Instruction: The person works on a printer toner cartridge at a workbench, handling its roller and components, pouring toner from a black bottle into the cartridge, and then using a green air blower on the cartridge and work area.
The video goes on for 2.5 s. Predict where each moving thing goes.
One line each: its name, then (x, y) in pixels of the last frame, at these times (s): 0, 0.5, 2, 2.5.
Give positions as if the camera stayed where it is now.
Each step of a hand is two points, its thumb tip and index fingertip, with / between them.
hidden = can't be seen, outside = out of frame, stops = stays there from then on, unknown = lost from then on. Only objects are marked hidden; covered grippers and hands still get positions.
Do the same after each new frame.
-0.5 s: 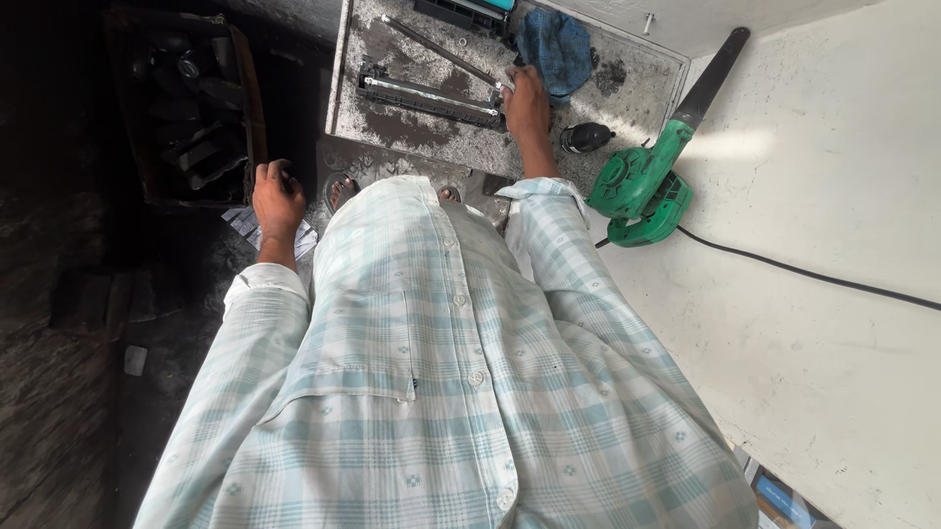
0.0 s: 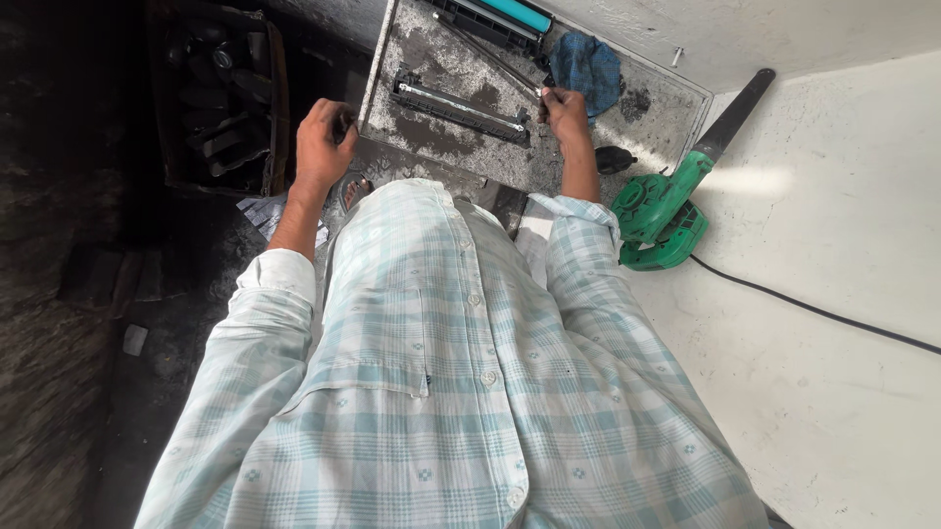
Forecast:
thin black cartridge roller: (491, 57) (486, 45) (507, 71) (510, 68)
left hand: (356, 128)/(353, 114) (473, 73)/(476, 70) (511, 60)/(495, 72) (512, 57)/(498, 74)
right hand: (532, 72)/(529, 80) (509, 93)/(495, 97) (521, 107)/(512, 103) (525, 106)/(529, 97)

